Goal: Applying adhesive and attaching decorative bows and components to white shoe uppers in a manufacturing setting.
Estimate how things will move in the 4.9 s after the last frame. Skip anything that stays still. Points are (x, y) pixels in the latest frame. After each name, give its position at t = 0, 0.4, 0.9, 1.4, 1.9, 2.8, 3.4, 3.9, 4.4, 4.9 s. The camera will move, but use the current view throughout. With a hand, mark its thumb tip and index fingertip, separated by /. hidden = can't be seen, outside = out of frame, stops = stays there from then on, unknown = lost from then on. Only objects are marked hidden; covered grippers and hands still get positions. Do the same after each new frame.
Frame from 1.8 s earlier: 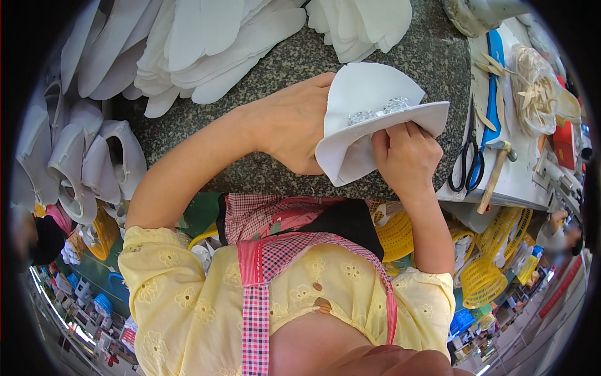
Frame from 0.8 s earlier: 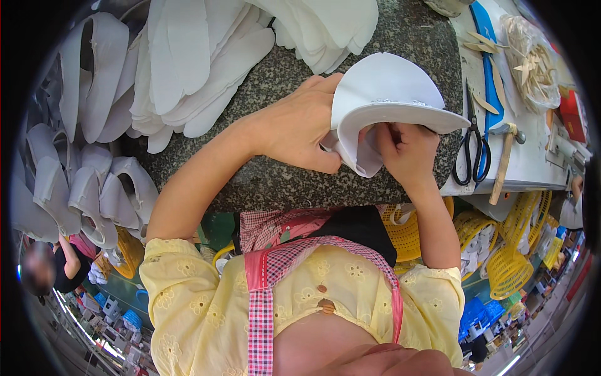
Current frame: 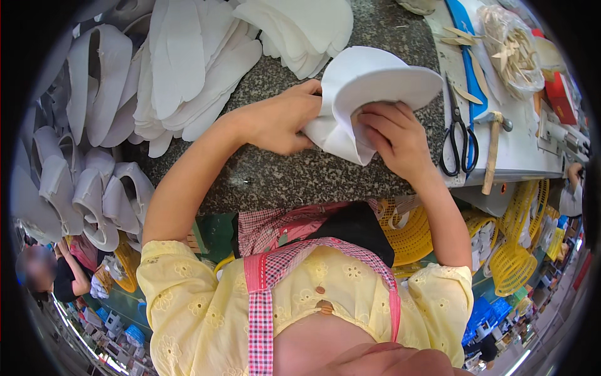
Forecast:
white shoe upper with rhinestone bow: (368, 99) (410, 106) (404, 126) (394, 123) (384, 126) (369, 144) (369, 142) (367, 134) (355, 143) (354, 134)
left hand: (314, 141)/(339, 120) (389, 167)/(398, 126) (382, 182)/(380, 162) (358, 184)/(360, 159) (343, 167)/(341, 151) (325, 184)/(326, 176) (338, 183)/(333, 170) (339, 183)/(338, 164) (337, 192)/(339, 163) (347, 173)/(342, 153)
right hand: (371, 139)/(369, 117) (418, 170)/(415, 115) (413, 180)/(418, 128) (410, 151)/(401, 111) (379, 153)/(399, 124) (368, 160)/(386, 122) (379, 169)/(392, 133) (384, 172)/(401, 133) (388, 159)/(390, 140) (389, 164)/(380, 138)

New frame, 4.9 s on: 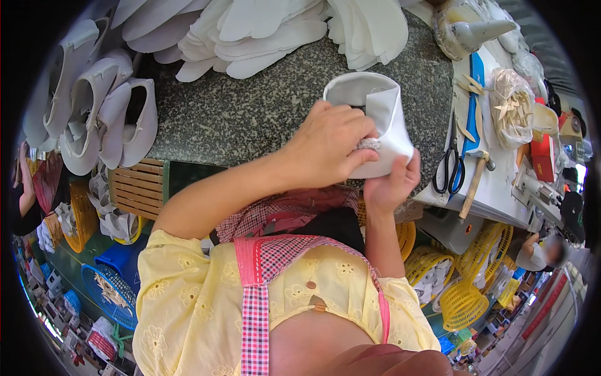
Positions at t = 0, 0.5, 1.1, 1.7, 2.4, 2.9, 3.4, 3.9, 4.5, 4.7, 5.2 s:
white shoe upper with rhinestone bow: (380, 127) (385, 148) (379, 137) (378, 148) (353, 187) (357, 124) (354, 80) (358, 103) (354, 88) (362, 85) (328, 89)
left hand: (365, 159)/(369, 139) (359, 172)/(361, 161) (356, 134)/(363, 118) (397, 103)/(391, 89) (351, 179)/(358, 167) (346, 153)/(345, 143) (322, 145)/(331, 136) (320, 148)/(323, 134) (322, 151)/(336, 141) (335, 179)/(359, 176) (292, 156)/(316, 111)
right hand: (404, 160)/(397, 139) (403, 160)/(407, 132) (407, 147)/(406, 124) (405, 154)/(406, 120) (382, 194)/(405, 172) (362, 163)/(378, 155) (366, 148)/(362, 136) (360, 163)/(357, 131) (410, 121)/(399, 107) (382, 111)/(377, 91) (349, 145)/(338, 118)

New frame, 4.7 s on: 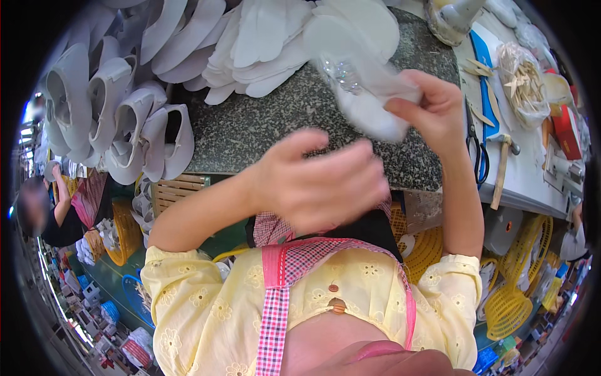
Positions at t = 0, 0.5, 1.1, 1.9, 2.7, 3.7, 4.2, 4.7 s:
white shoe upper with rhinestone bow: (362, 85) (340, 96) (362, 125) (376, 113) (355, 118) (388, 125) (377, 137) hidden
left hand: (350, 173)/(370, 166) (316, 162)/(333, 117) (311, 141)/(337, 129) (334, 137)/(333, 134) (323, 157)/(332, 140) (350, 120)/(357, 106) (349, 106)/(358, 101) (397, 89)/(407, 72)
right hand: (385, 105)/(376, 87) (368, 145)/(353, 121) (387, 124)/(383, 112) (346, 166)/(346, 141) (344, 176)/(343, 144) (431, 163)/(421, 113) (422, 148)/(411, 135) (437, 229)/(449, 202)

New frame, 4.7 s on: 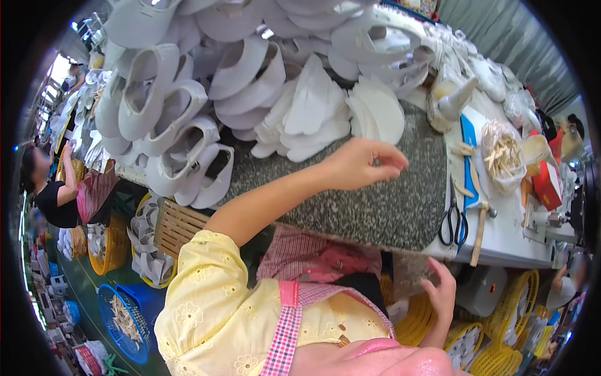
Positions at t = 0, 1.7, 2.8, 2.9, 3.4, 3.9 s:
right hand: (419, 284)/(430, 261) (239, 21)/outside (167, 15)/outside (150, 13)/outside outside outside

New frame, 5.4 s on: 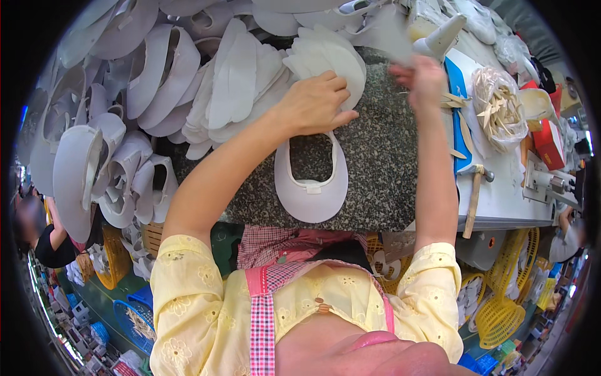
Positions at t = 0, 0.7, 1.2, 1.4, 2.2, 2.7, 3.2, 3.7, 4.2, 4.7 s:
white shoe upper with rhinestone bow: (312, 183) (312, 183) (308, 176) (307, 176) (333, 192) (313, 261) (326, 172) (358, 180) (340, 176) (330, 167)
white half-moon toe stiffener: (387, 36) (321, 200) (321, 198) (319, 198) (345, 213) (323, 225) hidden hidden hidden hidden
left hand: (349, 111)/(345, 94) (291, 197)/(287, 196) (290, 194)/(287, 192) (290, 194)/(286, 193) (299, 207)/(299, 190) (259, 254)/(322, 262) (295, 139)/(305, 97) (330, 182)/(325, 156) (295, 124)/(302, 129) (307, 198)/(309, 186)
right hand: (416, 57)/(407, 59) (350, 188)/(357, 190) (348, 187)/(357, 188) (346, 189)/(355, 189) (374, 186)/(368, 170) (367, 233)/(355, 224) (338, 208)/(342, 192) (355, 171)/(356, 137) (336, 167)/(340, 138) (335, 215)/(338, 198)

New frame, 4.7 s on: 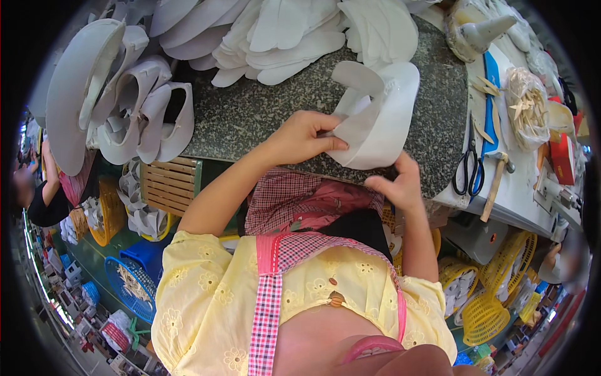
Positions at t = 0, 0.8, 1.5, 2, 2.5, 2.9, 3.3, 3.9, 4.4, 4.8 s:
long white heel stiffener strip: hidden outside (118, 34) (80, 65) (82, 64) (83, 64) (84, 63) (33, 156) (231, 114) (427, 115)
left hand: (343, 147)/(346, 136) outside (35, 142)/(31, 146) (72, 67)/(72, 63) (89, 67)/(88, 64) (91, 65)/(93, 61) (71, 79)/(74, 77) (32, 168)/(33, 157) (184, 146)/(190, 138) (363, 127)/(371, 119)
right hand: (368, 172)/(373, 155) (299, 70)/(296, 39) (243, 147)/(230, 130) (265, 139)/(259, 130) unknown

